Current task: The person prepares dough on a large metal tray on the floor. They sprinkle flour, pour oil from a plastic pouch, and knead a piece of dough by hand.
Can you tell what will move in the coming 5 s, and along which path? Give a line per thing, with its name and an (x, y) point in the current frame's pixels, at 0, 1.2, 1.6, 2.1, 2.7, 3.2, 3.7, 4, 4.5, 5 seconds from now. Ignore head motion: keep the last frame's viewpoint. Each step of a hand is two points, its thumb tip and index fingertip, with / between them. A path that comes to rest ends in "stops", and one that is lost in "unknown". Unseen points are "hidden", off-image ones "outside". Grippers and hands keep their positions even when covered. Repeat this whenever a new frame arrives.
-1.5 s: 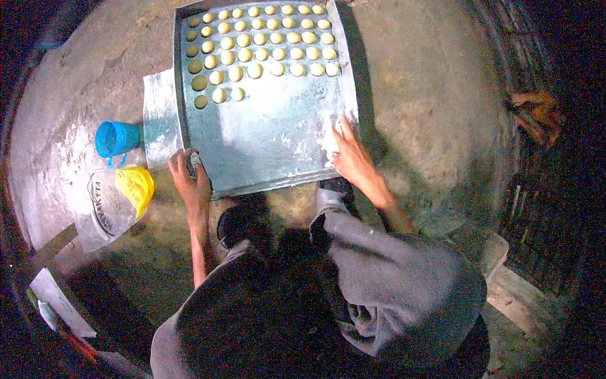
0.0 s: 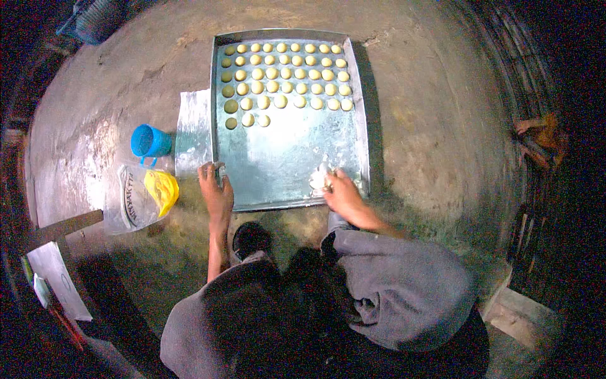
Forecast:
large lump of pale dough: (322, 180) (347, 162) (331, 150) (310, 167) (310, 166) (305, 170) (308, 178) (314, 151) (307, 155) (309, 154)
right hand: (326, 191)/(323, 173) (348, 173)/(344, 161) (333, 159)/(334, 141) (316, 161)/(313, 144) (279, 150)/(287, 126) (308, 151)/(305, 133) (306, 184)/(307, 162) (316, 165)/(318, 150) (291, 186)/(301, 161) (312, 141)/(312, 130)

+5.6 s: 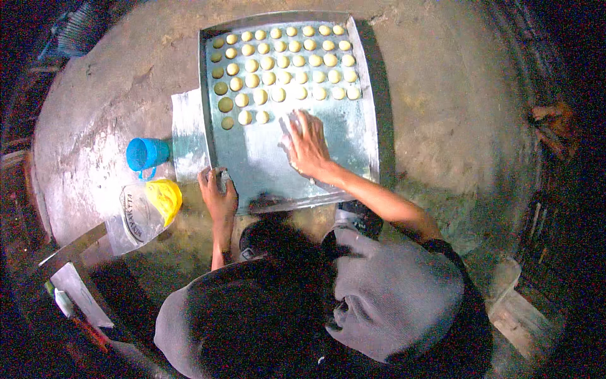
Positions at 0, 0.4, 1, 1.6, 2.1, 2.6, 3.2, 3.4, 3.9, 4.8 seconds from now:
large lump of pale dough: (308, 157) (309, 153) (305, 157) (363, 156) (354, 171) (352, 177) (307, 145) (305, 146) (307, 171) (311, 175)
right hand: (284, 140)/(285, 116) (273, 154)/(260, 146) (299, 130)/(297, 115) (364, 167)/(359, 155) (365, 182)/(350, 165) (362, 181)/(355, 169) (316, 148)/(312, 137) (306, 151)/(304, 131) (291, 154)/(282, 138) (280, 152)/(267, 142)

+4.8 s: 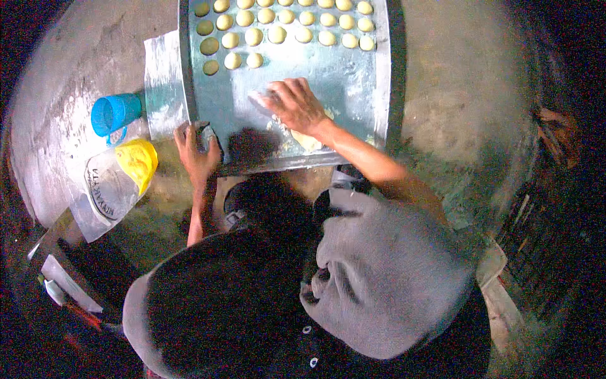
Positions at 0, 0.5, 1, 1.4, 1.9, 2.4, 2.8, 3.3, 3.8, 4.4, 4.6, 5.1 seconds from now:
large lump of pale dough: (309, 131) (303, 127) (303, 126) (305, 130) (308, 115) (306, 121) (310, 119) (306, 118) (308, 116) (304, 121) stops
right hand: (273, 101)/(258, 90) (300, 71)/(306, 56) (291, 87)/(291, 68) (280, 96)/(269, 83) (312, 59)/(316, 48) (286, 79)/(272, 61) (282, 81)/(271, 69) (294, 66)/(295, 51) (305, 64)/(309, 47) (287, 82)/(293, 60) (288, 110)/(285, 94) (300, 106)/(300, 91)

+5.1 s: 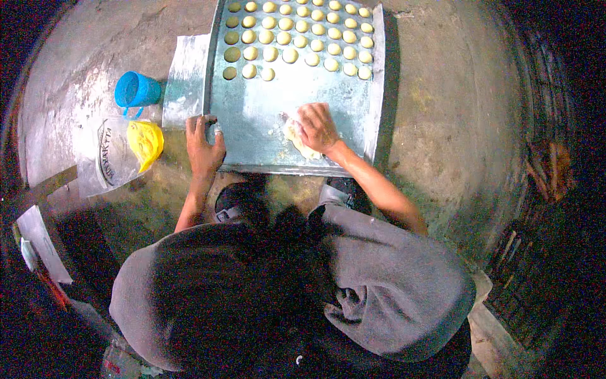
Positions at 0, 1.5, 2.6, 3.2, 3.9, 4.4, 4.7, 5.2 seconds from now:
right hand: (299, 122)/(300, 107) (268, 127)/(253, 115) (257, 111)/(242, 98) (246, 107)/(234, 96) (258, 95)/(255, 80) (278, 83)/(276, 68) (291, 74)/(296, 56) (301, 89)/(305, 71)

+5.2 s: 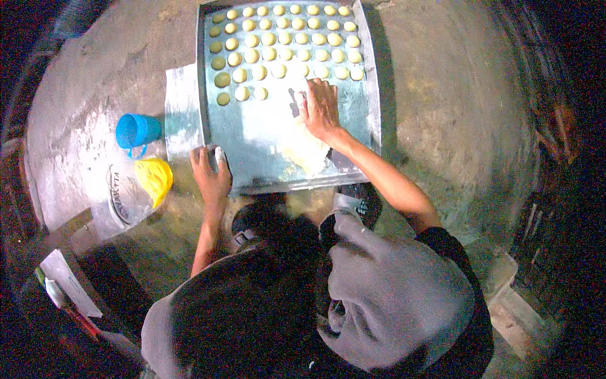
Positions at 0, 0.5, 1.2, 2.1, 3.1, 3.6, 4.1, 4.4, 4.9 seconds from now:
right hand: (300, 102)/(300, 83) (274, 139)/(258, 129) (268, 153)/(250, 149) (286, 144)/(284, 129) (298, 122)/(295, 103) (256, 140)/(240, 139) (250, 149)/(232, 145) (259, 113)/(249, 96) (276, 93)/(275, 80)

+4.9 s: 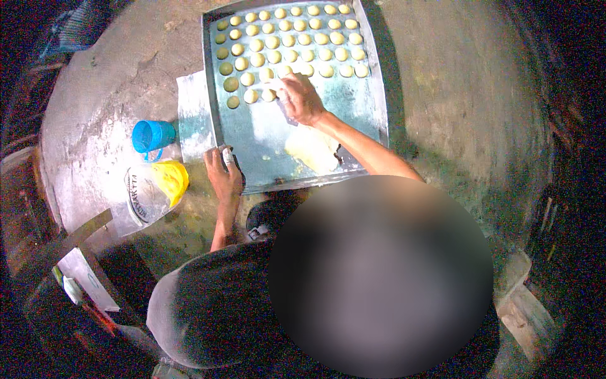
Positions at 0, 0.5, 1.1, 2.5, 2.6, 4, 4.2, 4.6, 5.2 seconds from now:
large lump of pale dough: (313, 150) (314, 148) (313, 147) (281, 154) (279, 153) (283, 157) stops
left hand: (227, 153)/(228, 147) (230, 154)/(228, 146) (232, 151)/(228, 145) (236, 148)/(230, 144) (236, 149)/(229, 144) (233, 155)/(228, 146) (236, 157)/(229, 147) (233, 156)/(226, 143) (226, 152)/(211, 142)
right hand: (282, 94)/(280, 81) (313, 133)/(307, 120) (316, 130)/(310, 121) (280, 178)/(276, 164) (277, 178)/(273, 164) (269, 128)/(255, 120) (271, 137)/(252, 135) (255, 150)/(237, 147) (247, 142)/(236, 134)

